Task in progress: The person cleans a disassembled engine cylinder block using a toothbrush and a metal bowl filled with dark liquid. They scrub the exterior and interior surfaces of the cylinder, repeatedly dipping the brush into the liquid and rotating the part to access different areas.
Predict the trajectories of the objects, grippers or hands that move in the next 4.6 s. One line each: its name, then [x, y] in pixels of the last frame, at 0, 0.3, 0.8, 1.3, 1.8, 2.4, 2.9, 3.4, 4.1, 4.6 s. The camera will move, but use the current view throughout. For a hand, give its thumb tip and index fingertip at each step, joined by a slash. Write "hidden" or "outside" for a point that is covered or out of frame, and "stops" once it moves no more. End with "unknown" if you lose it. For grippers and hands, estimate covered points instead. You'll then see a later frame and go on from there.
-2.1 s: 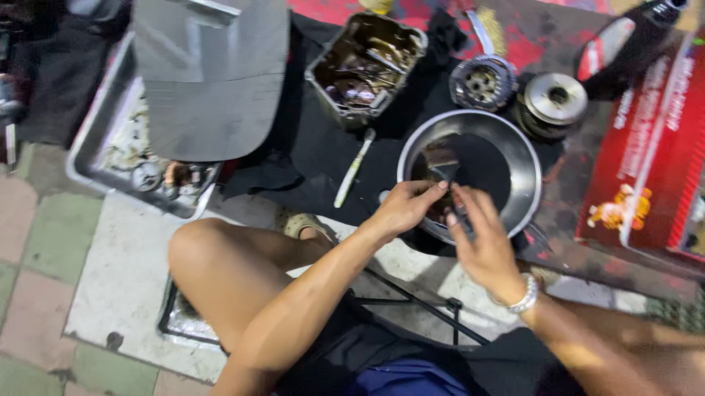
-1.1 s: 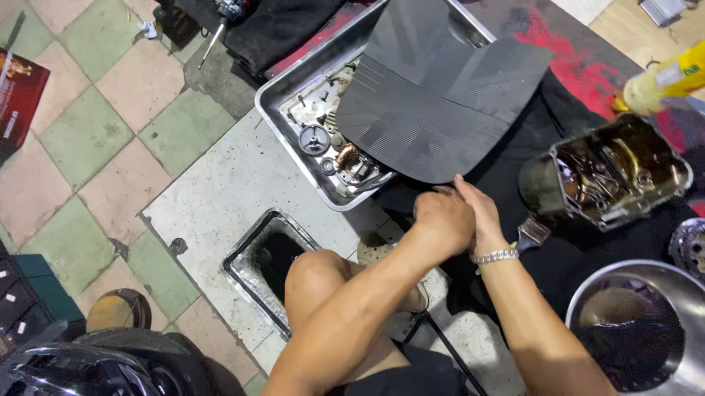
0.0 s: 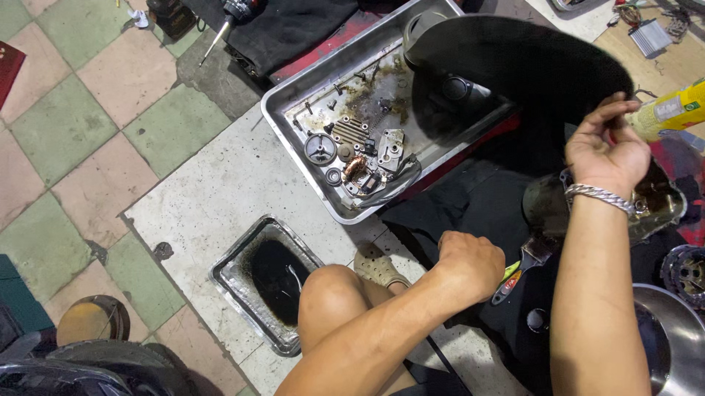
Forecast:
round steel bowl: [655, 346] [655, 346] [655, 346] [655, 346] [655, 346] [655, 346] [606, 330] [600, 322] [612, 324] [613, 323]
gray rubber mat: [523, 64] [549, 72] [506, 110] [516, 121] stops
left hand: [481, 277]/[479, 272] [487, 276]/[483, 272] [494, 286]/[491, 276] [498, 285]/[496, 273] [508, 275]/[503, 273] [630, 393]/[674, 373] [544, 284]/[530, 273] [535, 290]/[540, 269] [543, 292]/[549, 272] [544, 290]/[551, 270]
right hand: [621, 108]/[627, 98] [648, 132]/[650, 123] [568, 178]/[562, 179] [535, 215]/[525, 218] [549, 296]/[540, 302] [636, 347]/[584, 292] [602, 394]/outside [585, 390]/[596, 394] [593, 392]/[606, 395] [589, 389]/[602, 393]

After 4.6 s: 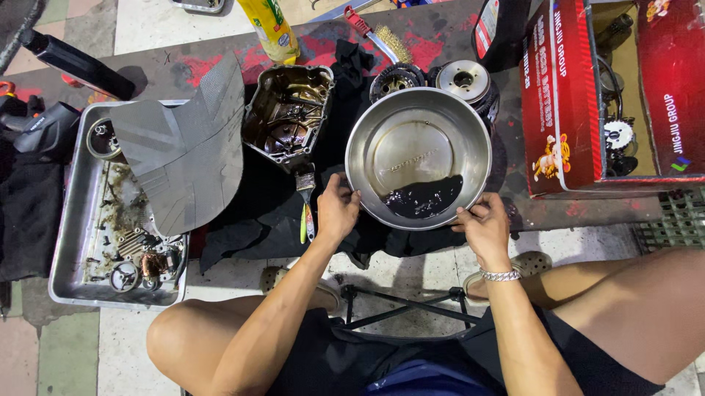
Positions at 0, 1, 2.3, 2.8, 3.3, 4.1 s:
round steel bowl: [419, 158] [427, 151] outside outside outside [673, 274]
left hand: [357, 192]/[349, 176] [360, 180]/[354, 175] outside/[702, 251] outside [591, 176]/[584, 167] [620, 118]/[611, 103]
right hand: [459, 208]/[470, 201] [472, 201]/[483, 192] outside outside [681, 323]/[676, 322] [666, 296]/[656, 295]

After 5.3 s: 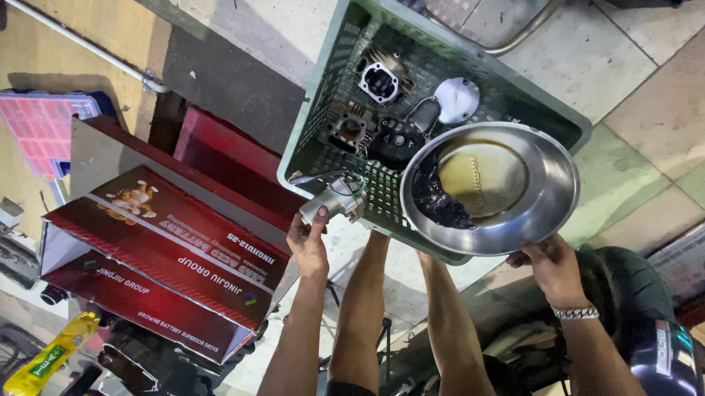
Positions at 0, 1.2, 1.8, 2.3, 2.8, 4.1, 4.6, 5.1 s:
round steel bowl: [490, 188] [507, 172] [542, 198] [567, 209] [653, 251] [323, 362] [280, 365] [242, 360]
finned engine cylinder block: [383, 78] [383, 78] [383, 78] [419, 88] [430, 223] [292, 390] [288, 335] [282, 316]
small silver starter motor: [334, 200] [360, 177] [420, 150] [434, 151] hidden hidden hidden hidden
left hand: [322, 210]/[318, 206] [368, 186]/[347, 183] [425, 165]/[411, 142] [426, 89]/[373, 118] [453, 232]/[398, 188] outside [289, 371]/[268, 368] [287, 382]/[282, 376]
right hand: [525, 242]/[522, 236] [532, 234]/[533, 222] [554, 261]/[556, 250] [574, 279]/[572, 272] [660, 346]/[654, 337] outside outside/[324, 389] [288, 376]/[286, 362]

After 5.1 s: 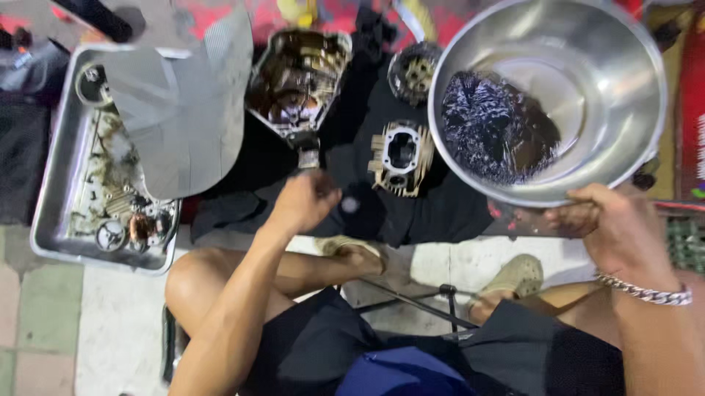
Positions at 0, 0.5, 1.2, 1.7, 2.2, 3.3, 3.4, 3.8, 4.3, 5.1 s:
round steel bowl: [548, 101] [540, 123] [529, 124] [524, 127] [503, 135] [476, 128] [474, 127] [433, 128] [444, 114] [539, 144]
small rectangular metal oil tray: [193, 339] [193, 339] [193, 339] [193, 339] [193, 339] [193, 339] [193, 339] [203, 338] [217, 325] [221, 313]
left hand: [339, 189]/[328, 176] [363, 197]/[356, 181] [369, 202]/[359, 188] [373, 206]/[364, 194] [191, 256]/[186, 237] [269, 322]/[269, 333] [273, 319]/[274, 331] [269, 303]/[271, 311] [268, 321]/[271, 330] [228, 284]/[223, 289]
right hand: [582, 182]/[572, 173] [564, 205]/[552, 205] [549, 204]/[540, 202] [546, 209]/[539, 204] [541, 222]/[531, 220] [512, 211]/[498, 207] [503, 208]/[491, 214] [460, 185]/[449, 183] [488, 199]/[477, 197] [561, 233]/[556, 219]

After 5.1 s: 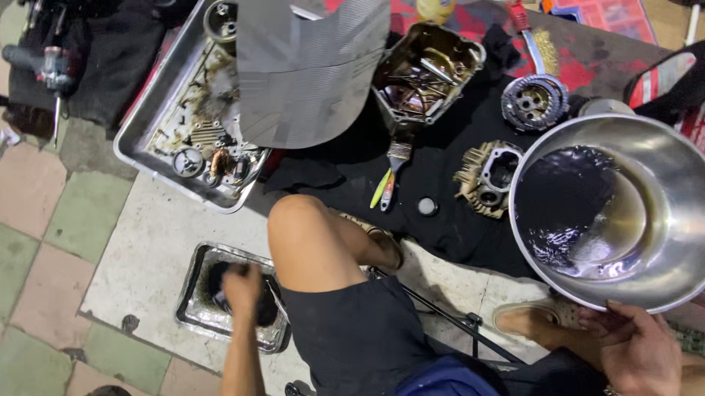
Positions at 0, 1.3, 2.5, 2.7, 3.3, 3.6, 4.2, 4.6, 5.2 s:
round steel bowl: [611, 213] [646, 224] [530, 196] [543, 191] stops
finned engine cylinder block: [490, 178] [486, 166] [417, 118] [396, 104] [381, 101] [386, 100] [387, 98] [387, 95] [396, 97]
oily crankcase cover: [426, 77] [426, 77] [426, 77] [426, 77] [466, 74] [474, 90] [461, 100] [459, 100] [438, 127]
left hand: [257, 256]/[247, 260] [515, 196]/[470, 146] [436, 140]/[397, 79] [414, 124]/[372, 68] [401, 116]/[353, 70] [403, 119]/[357, 73] [402, 117]/[349, 72] [401, 117]/[351, 73] [408, 119]/[351, 72]
right hand: [620, 304]/[615, 288] [627, 318]/[621, 303] [546, 255]/[541, 259] [461, 159]/[460, 160] [467, 122]/[471, 118] [485, 133]/[505, 122] [478, 145]/[502, 131] [471, 133]/[522, 109] [436, 159]/[429, 160]

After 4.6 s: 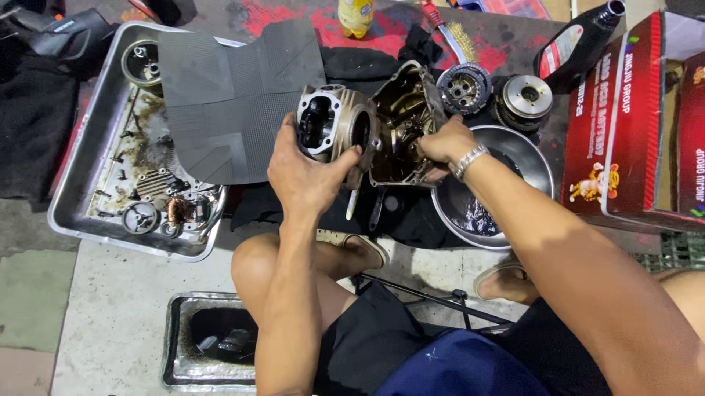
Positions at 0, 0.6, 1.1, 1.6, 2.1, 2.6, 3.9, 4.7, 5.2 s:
round steel bowl: [492, 188] [492, 188] [492, 188] [492, 188] [492, 188] [492, 188] [489, 179] [493, 100] [479, 61]
green and white toothbrush: [352, 200] hidden hidden hidden [422, 229] [526, 219] [545, 192] [572, 81] [545, 26]
finned engine cylinder block: [336, 125] [345, 128] [354, 132] [384, 148] [393, 148] [498, 178] [423, 140] [372, 121] [373, 122]
oily crankcase cover: [405, 124] [391, 151] [409, 122] stops
left hand: [355, 151]/[298, 114] [362, 151]/[297, 113] [371, 163]/[313, 114] [391, 186]/[351, 113] [405, 184]/[359, 118] [499, 211]/[484, 146] [436, 180]/[394, 112] [402, 146]/[351, 102] [399, 151]/[343, 94]
right hand: [421, 146]/[462, 116] [394, 172]/[387, 174] [410, 175]/[433, 165] [315, 226]/[319, 211] [421, 271]/[419, 247] [511, 239]/[511, 217] [523, 226]/[522, 226] [558, 137]/[551, 151] [548, 87]/[549, 110]

